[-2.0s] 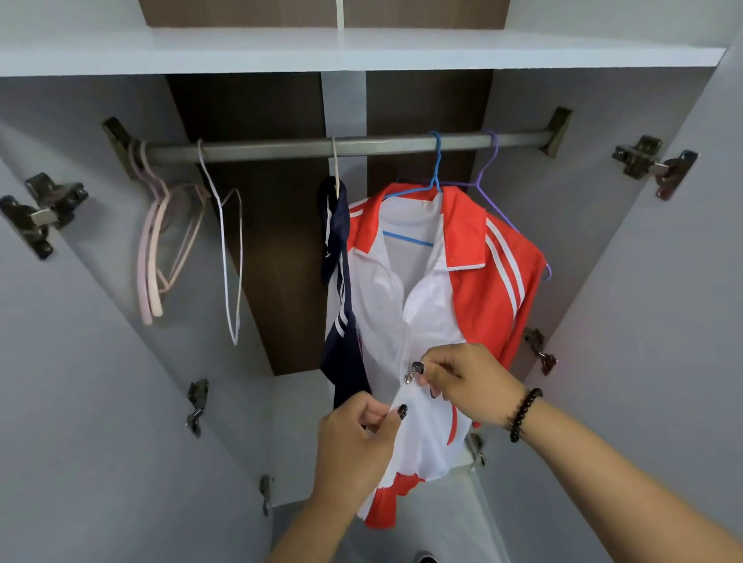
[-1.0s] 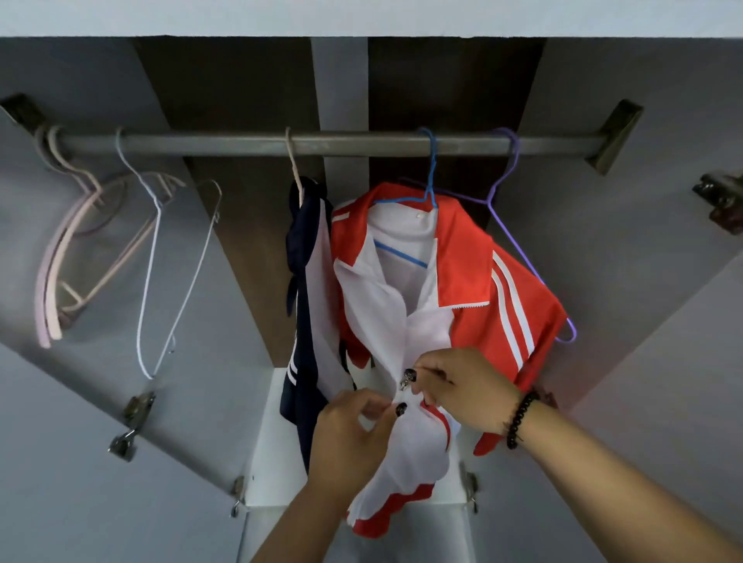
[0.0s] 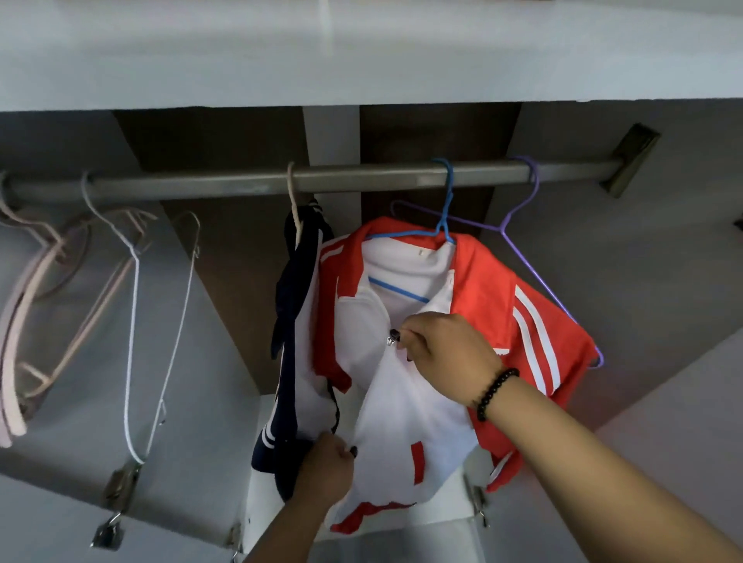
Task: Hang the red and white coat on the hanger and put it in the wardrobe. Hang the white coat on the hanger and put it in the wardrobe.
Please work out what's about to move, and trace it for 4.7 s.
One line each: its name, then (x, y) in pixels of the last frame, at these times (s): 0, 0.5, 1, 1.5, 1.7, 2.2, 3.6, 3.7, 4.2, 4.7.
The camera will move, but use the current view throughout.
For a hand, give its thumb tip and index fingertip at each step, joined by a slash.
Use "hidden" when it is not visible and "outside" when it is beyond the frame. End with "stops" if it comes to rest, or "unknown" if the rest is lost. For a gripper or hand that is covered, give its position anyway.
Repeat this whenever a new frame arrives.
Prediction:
red and white jacket on a blue hanger: (435, 377) (439, 361) (432, 354) (408, 329) (398, 346) (379, 362) (428, 395) stops
navy and white jacket on a beige hanger: (296, 354) (296, 354) (296, 354) (296, 354) (323, 339) (323, 345) (335, 356) stops
left hand: (353, 438)/(345, 454) (382, 358)/(374, 369) (375, 386)/(381, 386) (352, 340)/(367, 329) (317, 320)/(310, 280) (321, 395)/(320, 360) outside outside unknown
right hand: (405, 332)/(406, 354) (419, 317)/(417, 333) (434, 310)/(435, 309) (434, 323)/(444, 322) (424, 328)/(422, 329) (394, 350)/(391, 340) outside outside unknown

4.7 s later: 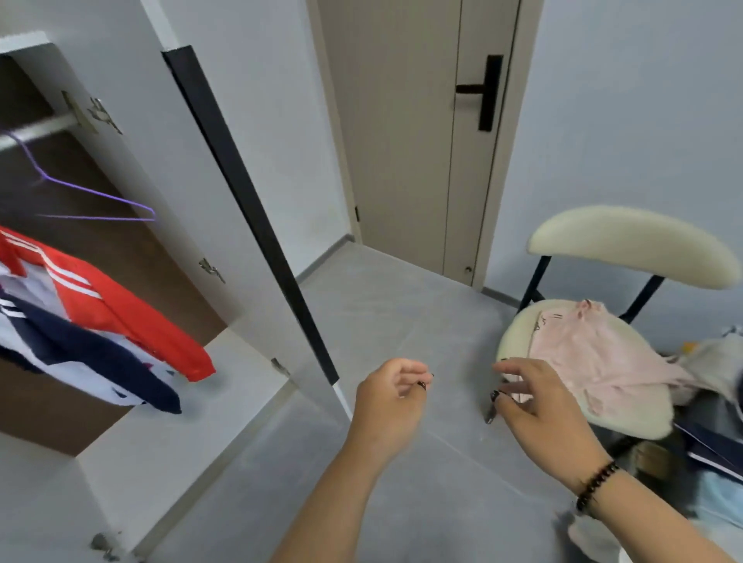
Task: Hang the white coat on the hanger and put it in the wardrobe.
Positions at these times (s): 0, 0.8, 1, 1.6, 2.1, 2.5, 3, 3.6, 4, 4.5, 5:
white coat with red stripes: (598, 540) (598, 540) (598, 540) (598, 540) (598, 540) (598, 540) (598, 540) (598, 540) (598, 540) outside outside
left hand: (416, 385)/(431, 373) (598, 297)/(620, 289) (636, 299)/(660, 292) outside outside outside outside outside outside outside outside
right hand: (497, 396)/(488, 369) (646, 329)/(646, 313) (682, 335)/(682, 321) outside outside outside outside outside outside outside outside

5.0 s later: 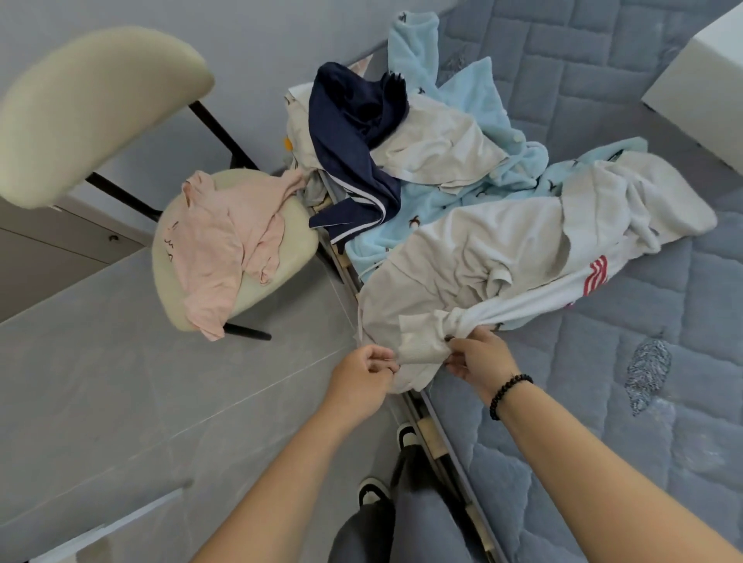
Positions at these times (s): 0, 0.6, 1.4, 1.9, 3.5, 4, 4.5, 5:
white coat with red stripes: (528, 261) (494, 281) outside outside hidden hidden hidden hidden
left hand: (389, 369)/(394, 355) (178, 293)/(179, 251) outside unknown
right hand: (449, 347)/(444, 336) (359, 326)/(354, 250) outside unknown

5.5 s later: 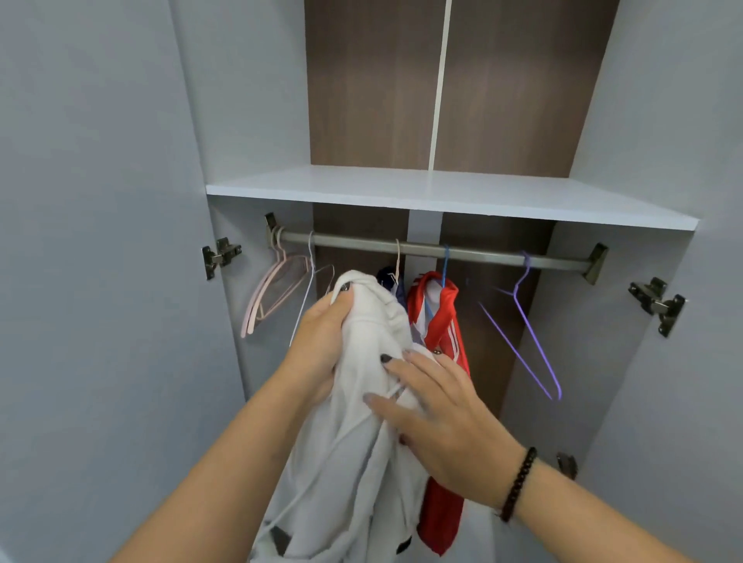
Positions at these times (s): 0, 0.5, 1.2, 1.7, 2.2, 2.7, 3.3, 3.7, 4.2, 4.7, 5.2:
white coat with red stripes: (354, 430) (412, 419) (506, 389) (496, 462) (481, 412) (463, 363) (433, 380) (452, 346) (450, 353) (438, 361) (368, 446)
purple hanger: (518, 323) (518, 323) (518, 323) (518, 323) (518, 323) (518, 323) (518, 323) (512, 307) (508, 319) (517, 312) (511, 426)
left hand: (352, 289)/(374, 291) (370, 356)/(403, 376) (404, 398)/(410, 382) (454, 312)/(470, 310) (462, 348)/(444, 339) (401, 392)/(397, 411) (439, 292)/(443, 301) (445, 298)/(453, 297) (431, 292)/(436, 292) (415, 294)/(422, 292) (337, 343)/(359, 346)
right hand: (409, 415)/(375, 391) (412, 255)/(414, 258) (591, 192)/(577, 189) (522, 431)/(491, 379) (498, 328)/(488, 332) (515, 265)/(515, 267) (482, 362)/(488, 372) (529, 338)/(523, 341) (520, 324)/(518, 321) (540, 332)/(526, 330) (511, 432)/(498, 439)

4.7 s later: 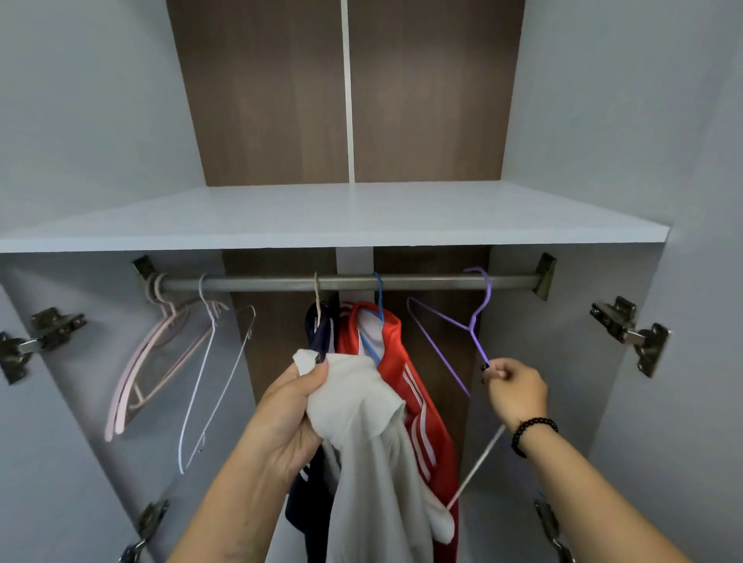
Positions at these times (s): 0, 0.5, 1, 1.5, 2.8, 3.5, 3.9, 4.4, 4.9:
white coat with red stripes: (371, 459) outside outside outside hidden hidden hidden hidden hidden
purple hanger: (468, 342) (471, 539) outside hidden hidden hidden hidden hidden hidden
left hand: (329, 364)/(342, 354) (194, 490)/(235, 483) outside outside unknown
right hand: (498, 374)/(482, 373) (483, 555)/outside outside unknown

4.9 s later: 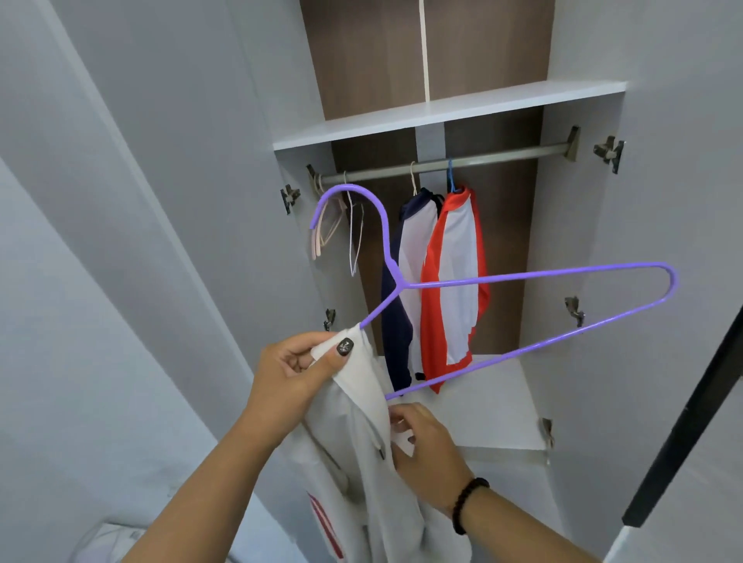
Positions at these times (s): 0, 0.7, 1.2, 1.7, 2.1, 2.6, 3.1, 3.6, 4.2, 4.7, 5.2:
white coat with red stripes: (360, 464) (287, 484) (346, 465) (392, 451) (410, 481) (469, 499) (553, 419) (545, 361) (475, 336) (433, 310) (430, 304)
purple hanger: (424, 319) (294, 344) (314, 358) (352, 386) (389, 400) (476, 434) (532, 356) (485, 312) (453, 290) (400, 278) (423, 282)
left hand: (345, 349)/(351, 341) (208, 389)/(248, 377) (238, 377)/(266, 388) (296, 391)/(301, 385) (336, 398)/(343, 406) (414, 446)/(418, 428) (494, 380)/(495, 374) (462, 343)/(460, 343) (421, 301)/(418, 297) (371, 287)/(368, 283) (401, 295)/(393, 307)
right hand: (381, 441)/(377, 418) (378, 446)/(373, 439) (520, 418)/(509, 422) (564, 371)/(560, 372) (552, 387)/(538, 383) (526, 384)/(541, 400) (542, 328)/(583, 353) (618, 274)/(619, 292) (571, 260)/(569, 264) (520, 217)/(515, 227) (454, 203)/(450, 214)

